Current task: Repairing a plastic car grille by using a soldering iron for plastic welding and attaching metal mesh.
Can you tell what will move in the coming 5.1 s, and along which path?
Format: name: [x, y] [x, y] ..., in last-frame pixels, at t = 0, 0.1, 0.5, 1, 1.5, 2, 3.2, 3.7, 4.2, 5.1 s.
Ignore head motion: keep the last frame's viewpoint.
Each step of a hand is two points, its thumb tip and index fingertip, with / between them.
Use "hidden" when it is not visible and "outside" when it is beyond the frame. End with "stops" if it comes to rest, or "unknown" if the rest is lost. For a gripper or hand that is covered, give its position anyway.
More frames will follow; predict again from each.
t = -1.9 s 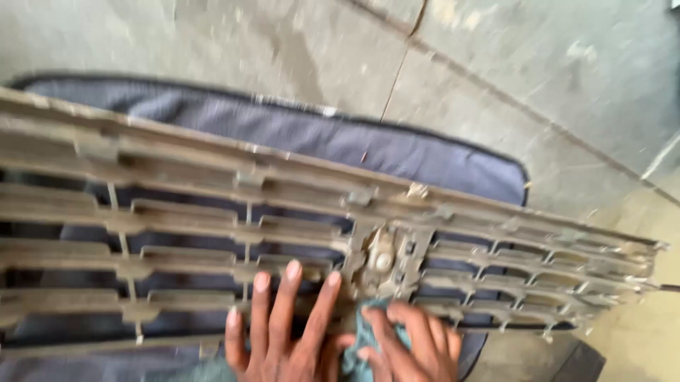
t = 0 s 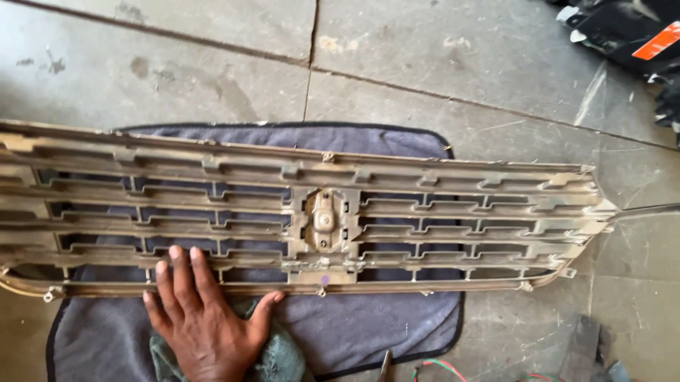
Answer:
yellow-handled soldering iron: [532, 369] [532, 369] [532, 369] [600, 362] [384, 259] [377, 267] [359, 306] [347, 321] [397, 325] [355, 284]
left hand: [279, 292]/[189, 252] [274, 292]/[187, 250] [279, 293]/[197, 254] [271, 296]/[185, 257] stops

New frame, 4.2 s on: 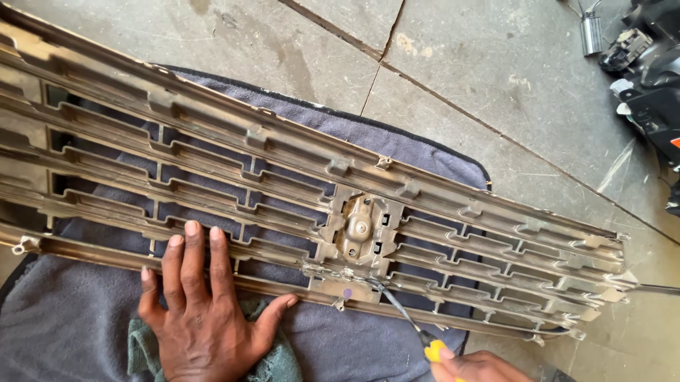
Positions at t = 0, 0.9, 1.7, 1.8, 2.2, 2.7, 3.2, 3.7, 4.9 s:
yellow-handled soldering iron: [440, 355] [451, 317] [472, 318] [480, 312] [470, 298] [468, 312] [461, 336] [451, 352] [450, 344]
right hand: [446, 350]/[450, 349] [450, 321]/[452, 316] [472, 323]/[476, 319] [483, 310]/[486, 311] [469, 289]/[473, 299] [468, 315]/[468, 312] [463, 341]/[465, 333] [465, 348]/[465, 347] [447, 372]/[455, 361]

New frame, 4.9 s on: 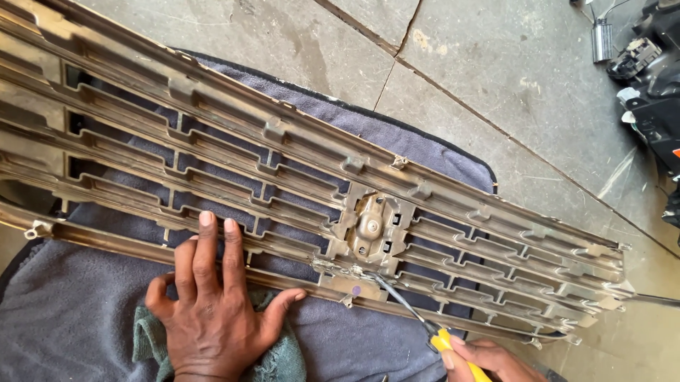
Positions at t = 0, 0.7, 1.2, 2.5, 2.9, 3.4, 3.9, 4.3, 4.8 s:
yellow-handled soldering iron: [448, 346] [460, 324] [468, 309] [476, 326] [476, 321] [480, 305] stops
right hand: [441, 371]/[450, 360] [467, 323]/[468, 318] [470, 308]/[466, 303] [473, 330]/[477, 322] [483, 316]/[481, 315] [479, 302]/[479, 301] [478, 301]/[478, 299] stops

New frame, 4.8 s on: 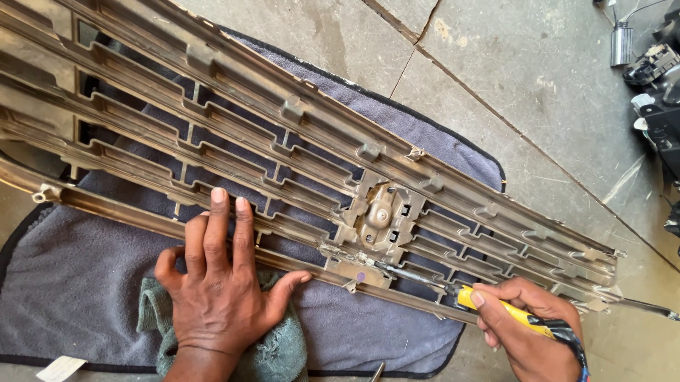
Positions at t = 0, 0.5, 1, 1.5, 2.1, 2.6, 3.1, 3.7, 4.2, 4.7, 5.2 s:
yellow-handled soldering iron: [480, 301] [478, 304] [474, 321] [447, 314] [469, 327] [464, 314] [458, 313] [451, 324] [466, 328] [470, 334] [457, 328]
right hand: [479, 302]/[475, 298] [480, 305]/[477, 300] [476, 322]/[474, 315] [448, 319]/[454, 312] [476, 333]/[478, 322] [471, 315]/[469, 306] [456, 323]/[459, 310] [451, 325]/[455, 318] [468, 333]/[470, 323] [468, 339]/[472, 330] [458, 330]/[465, 319]

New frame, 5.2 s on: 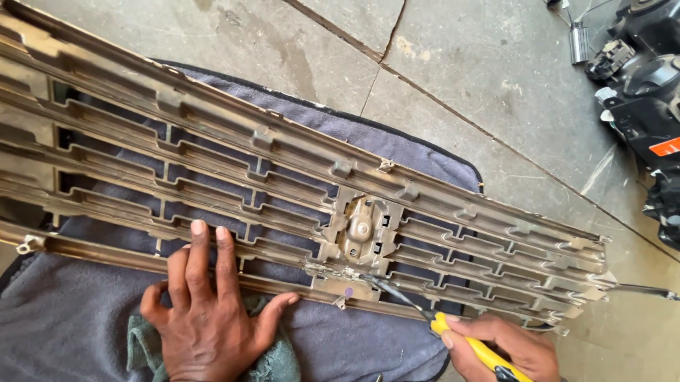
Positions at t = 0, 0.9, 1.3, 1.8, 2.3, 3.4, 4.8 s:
yellow-handled soldering iron: [450, 330] [465, 330] [442, 300] [442, 286] [440, 297] [444, 308] [438, 305]
right hand: [453, 331]/[458, 320] [471, 331]/[472, 321] [441, 291]/[443, 294] [439, 277]/[441, 285] [438, 299]/[438, 296] [449, 315]/[451, 306] [438, 311]/[438, 300]

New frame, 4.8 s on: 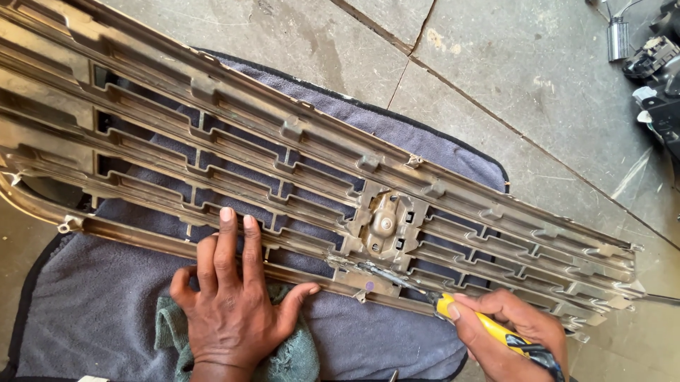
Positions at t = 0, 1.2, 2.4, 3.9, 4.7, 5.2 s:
yellow-handled soldering iron: [457, 311] [448, 334] [464, 324] [460, 321] [457, 315] [447, 303]
right hand: [457, 317]/[456, 306] [444, 330]/[454, 324] [466, 324]/[468, 319] [463, 326]/[462, 318] [456, 322]/[460, 313] [449, 305]/[446, 298]

